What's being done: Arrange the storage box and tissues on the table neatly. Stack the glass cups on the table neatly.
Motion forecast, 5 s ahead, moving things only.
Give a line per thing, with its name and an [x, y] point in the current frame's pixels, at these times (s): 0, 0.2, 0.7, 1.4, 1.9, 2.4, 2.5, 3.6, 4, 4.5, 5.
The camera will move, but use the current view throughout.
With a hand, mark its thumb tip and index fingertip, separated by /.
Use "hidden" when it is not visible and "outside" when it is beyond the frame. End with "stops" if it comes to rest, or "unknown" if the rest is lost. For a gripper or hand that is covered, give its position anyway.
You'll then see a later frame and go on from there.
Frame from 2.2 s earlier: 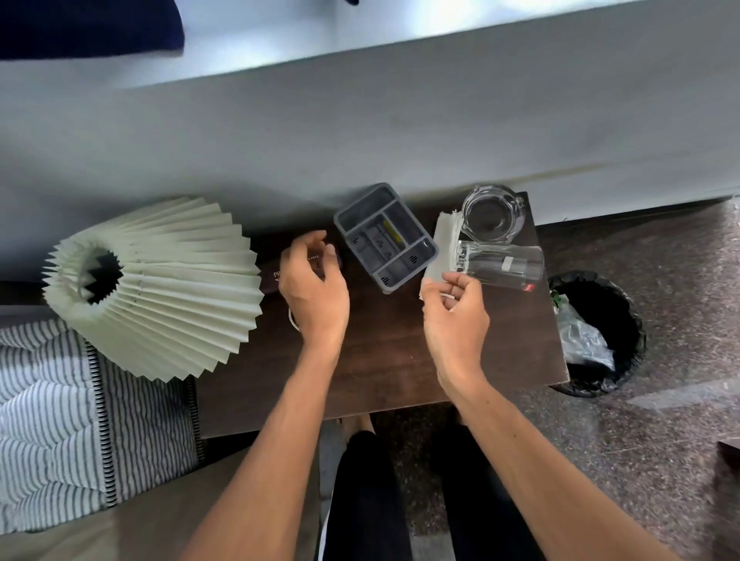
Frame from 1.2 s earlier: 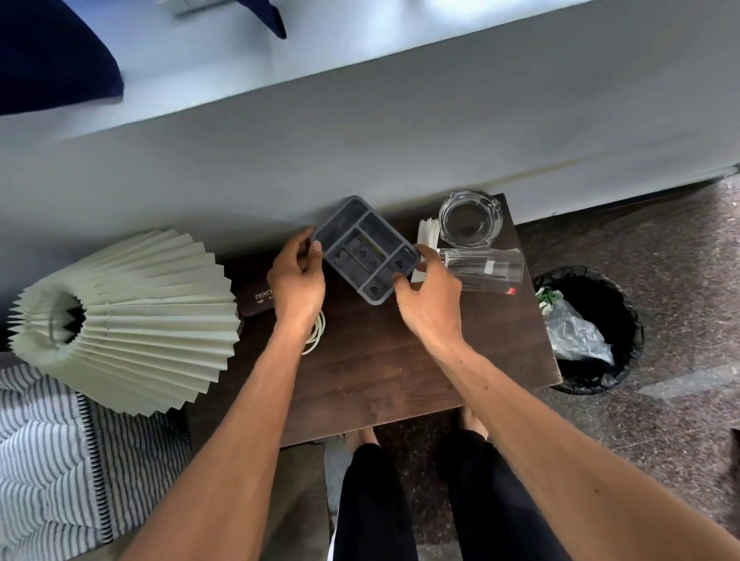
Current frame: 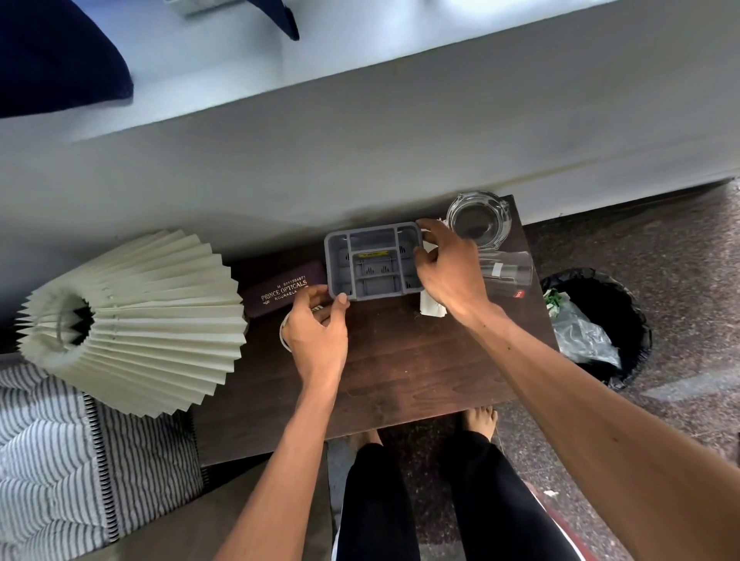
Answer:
folded white tissues: [431, 278] [431, 278] [431, 278] [449, 259] [471, 265] [464, 265] [466, 267] [424, 250] [419, 247] stops
left hand: [339, 292]/[327, 285] [341, 293]/[328, 287] [403, 326]/[407, 317] [426, 311]/[427, 300] [431, 308]/[430, 304] [450, 302]/[442, 296] [458, 306]/[451, 299] [391, 280]/[407, 299] [406, 251]/[438, 254] [353, 258]/[373, 242] [497, 292]/[491, 262]
right hand: [424, 247]/[420, 222] [422, 245]/[420, 219] [467, 297]/[463, 291] [440, 306]/[434, 301] [466, 315]/[457, 304] [456, 315]/[477, 290] [451, 298]/[472, 286] [448, 247]/[451, 258] [427, 225]/[414, 262] [525, 234]/[478, 245] [519, 271]/[527, 272]

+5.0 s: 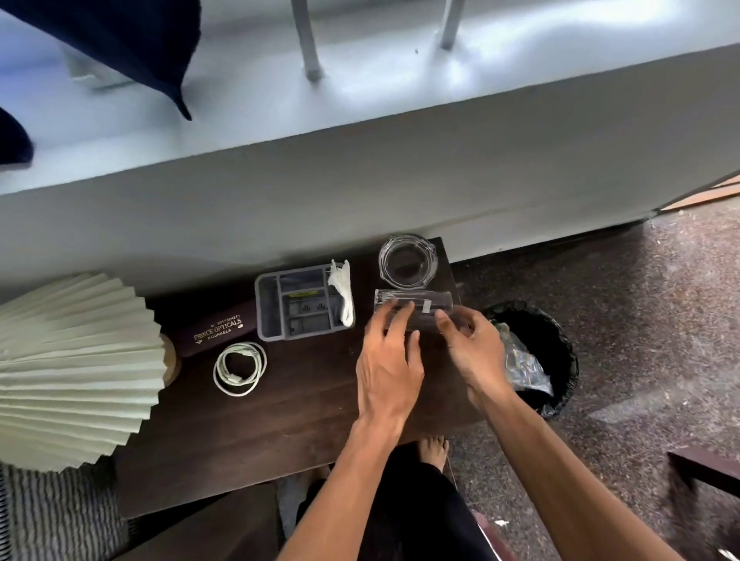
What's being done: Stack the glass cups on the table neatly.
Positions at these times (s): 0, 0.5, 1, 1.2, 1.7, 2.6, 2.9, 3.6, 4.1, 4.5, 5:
tall clear drinking glass: [414, 309] [412, 309] [414, 312] [413, 314] [426, 323] [432, 243] [424, 243] [411, 249] [409, 253] [405, 275] [402, 285]
shallow round glass cup: [407, 261] [407, 261] [407, 261] [407, 261] [407, 261] [407, 261] [407, 261] [405, 266] [405, 269] [401, 288] [397, 296]
left hand: [414, 331]/[410, 303] [376, 341]/[378, 332] [309, 318]/[328, 316] [319, 318]/[325, 313] [409, 320]/[376, 308] [426, 216]/[416, 227] [382, 262]/[388, 262] [382, 271]/[380, 266] [381, 277]/[384, 277] [378, 298]/[374, 291] [379, 317]/[365, 307]
right hand: [437, 311]/[448, 310] [431, 319]/[434, 324] [432, 325]/[433, 329] [433, 328]/[433, 330] [462, 341]/[452, 339] [448, 227]/[434, 243] [445, 233]/[432, 247] [431, 225]/[431, 255] [436, 252]/[428, 252] [431, 276]/[426, 268] [426, 286]/[421, 281]

